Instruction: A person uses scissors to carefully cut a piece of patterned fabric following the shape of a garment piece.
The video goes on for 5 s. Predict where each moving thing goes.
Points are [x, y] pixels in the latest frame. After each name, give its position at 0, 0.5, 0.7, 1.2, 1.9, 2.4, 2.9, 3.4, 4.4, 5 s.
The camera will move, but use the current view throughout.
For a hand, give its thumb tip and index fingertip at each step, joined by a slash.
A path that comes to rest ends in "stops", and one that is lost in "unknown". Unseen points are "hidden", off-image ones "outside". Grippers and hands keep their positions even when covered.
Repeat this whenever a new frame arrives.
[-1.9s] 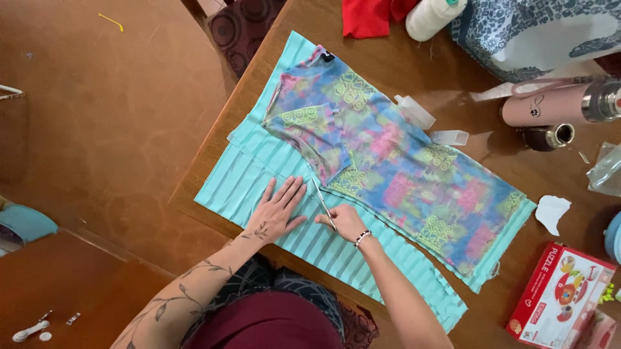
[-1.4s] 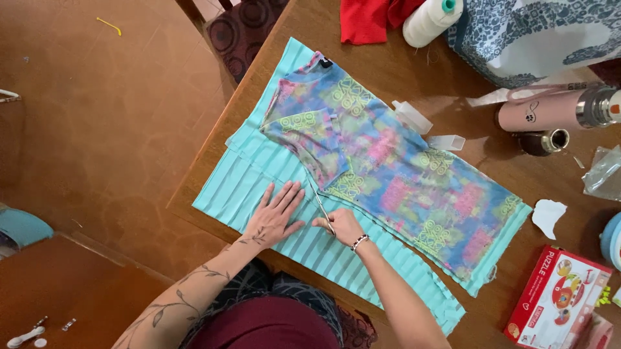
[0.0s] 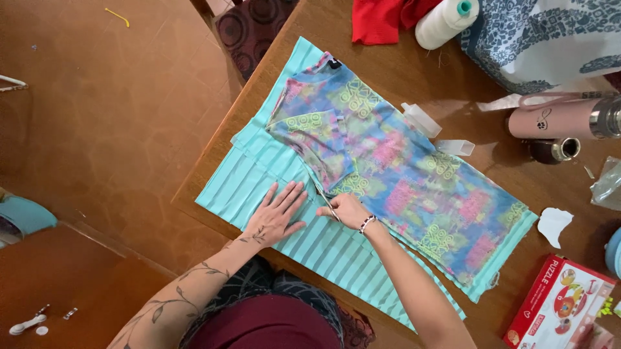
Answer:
metal scissors: [324, 198] [324, 194] [323, 192] [319, 187] [319, 184] [314, 180] [313, 179] [311, 175] [313, 174] [311, 170]
left hand: [307, 222]/[309, 191] [307, 222]/[309, 191] [306, 222]/[308, 192] [305, 222]/[307, 192] [304, 223]/[307, 193] [303, 222]/[305, 193] [273, 164]/[265, 141] [278, 166]/[256, 138] [270, 159]/[262, 112] [268, 158]/[259, 108]
right hand: [314, 213]/[335, 221] [316, 211]/[337, 219] [318, 212]/[340, 218] [312, 206]/[334, 211] [314, 204]/[337, 209] [307, 199]/[330, 205] [311, 197]/[333, 203] [306, 193]/[328, 197] [312, 194]/[334, 193] [308, 190]/[332, 187]

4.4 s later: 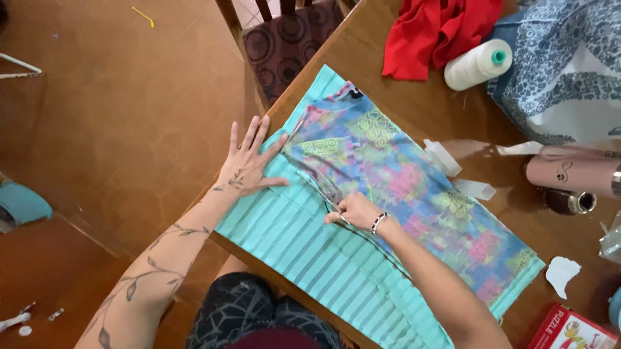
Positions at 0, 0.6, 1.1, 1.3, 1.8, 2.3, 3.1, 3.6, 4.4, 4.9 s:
metal scissors: [328, 201] [327, 197] [329, 198] [326, 195] [323, 192] [318, 189] [316, 188] [314, 186] [310, 186] [305, 183]
left hand: [290, 184]/[287, 136] [288, 182]/[284, 132] [287, 184]/[283, 132] [288, 184]/[283, 132] [288, 185]/[282, 131] [287, 185]/[282, 131] [286, 186]/[281, 131] [286, 186]/[277, 129] [284, 187]/[270, 127] [286, 197]/[259, 161]
right hand: [325, 221]/[347, 222] [322, 217]/[346, 216] [326, 218]/[351, 216] [322, 216]/[346, 215] [316, 212]/[343, 213] [312, 210]/[338, 210] [309, 205]/[333, 209] [307, 206]/[333, 208] [303, 203]/[329, 205] [296, 199]/[321, 202]

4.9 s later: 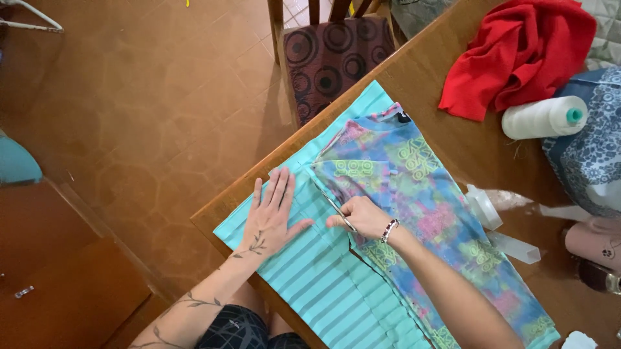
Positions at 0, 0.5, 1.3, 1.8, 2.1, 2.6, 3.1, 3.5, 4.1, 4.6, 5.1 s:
metal scissors: [336, 207] [337, 209] [327, 201] [321, 195] [318, 190] [315, 190] [312, 188] [311, 186] [303, 181] [374, 206] outside
turquoise striped fabric offcut: [333, 290] [333, 290] [333, 290] [333, 290] [333, 290] [333, 290] [333, 290] [333, 290] [333, 290] [325, 284] [356, 313]
left hand: [315, 221]/[294, 176] [314, 220]/[292, 176] [313, 222]/[291, 177] [312, 223]/[291, 178] [312, 223]/[291, 177] [312, 223]/[291, 177] [311, 222]/[291, 179] [311, 223]/[291, 179] [310, 225]/[290, 181] [298, 239]/[280, 197] [310, 282]/[329, 269]
right hand: [324, 223]/[349, 231] [326, 224]/[353, 233] [316, 217]/[343, 226] [311, 214]/[340, 221] [311, 212]/[341, 216] [309, 212]/[338, 215] [306, 208]/[336, 211] [306, 210]/[335, 214] [302, 204]/[332, 206] [350, 222]/[352, 240] outside

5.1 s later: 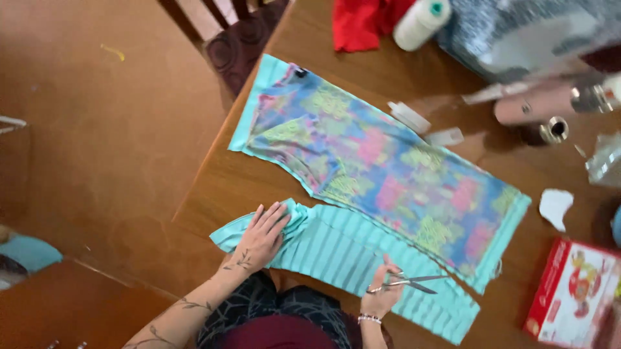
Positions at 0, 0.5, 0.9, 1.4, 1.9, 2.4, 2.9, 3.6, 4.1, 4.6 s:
metal scissors: [406, 281] [471, 312] [504, 317] [510, 319] [458, 257] [391, 242] [294, 218] [286, 227] [284, 220] [286, 211]
turquoise striped fabric offcut: [349, 252] [382, 273] [409, 288] [409, 288] [399, 284] stops
left hand: [281, 232]/[291, 215] [328, 259]/[331, 227] [341, 256]/[334, 222] [331, 246]/[320, 213] [326, 251]/[322, 220] [231, 229]/[234, 208] [192, 183]/[202, 169] [188, 202]/[198, 191] [181, 200]/[191, 189] [220, 189]/[229, 175]
right hand: [384, 265]/[384, 265] [450, 297]/[476, 318] [482, 305]/[506, 321] [491, 301]/[507, 320] [430, 241]/[437, 246] [369, 224]/[358, 220] [269, 210]/[265, 217] [259, 216]/[256, 222] [259, 212]/[254, 218] [262, 212]/[252, 233]

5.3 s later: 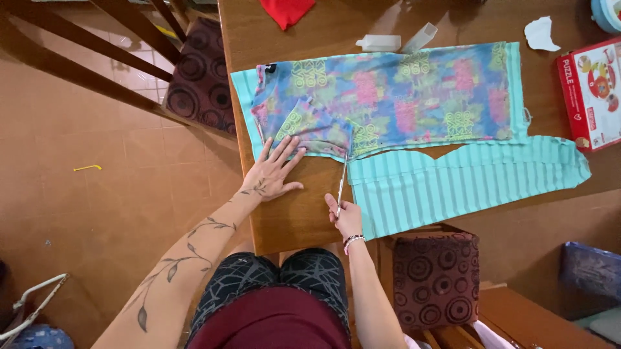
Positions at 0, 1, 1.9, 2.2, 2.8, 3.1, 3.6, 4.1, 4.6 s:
metal scissors: [342, 181] [333, 185] [291, 198] [312, 183] [283, 201] [272, 191] [267, 187] [270, 190] [270, 190]
left hand: [305, 189]/[304, 150] [262, 206]/[263, 198] [248, 188]/[249, 184] [253, 187]/[253, 185] [252, 174]/[252, 165] [241, 165]/[243, 164] [244, 169]/[245, 164] [251, 151]/[254, 155] [259, 153]/[247, 151]
right hand: [325, 195]/[330, 213] [314, 193]/[314, 213] [279, 216]/[292, 233] [298, 201]/[311, 215] [276, 221]/[287, 235] [264, 211]/[279, 229] [257, 207]/[271, 224] stops

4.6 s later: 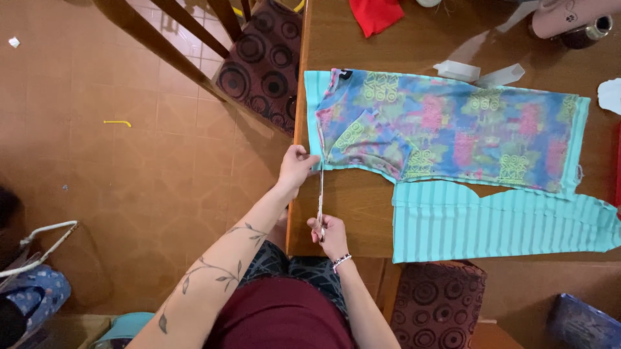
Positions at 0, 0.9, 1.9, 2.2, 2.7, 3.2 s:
metal scissors: [321, 198] [319, 186] [318, 187] [319, 182] stops
right hand: [304, 216]/[314, 236] [307, 205]/[312, 220] [303, 208]/[315, 227] [303, 200]/[313, 219] [302, 201]/[316, 221] [305, 197]/[316, 216]

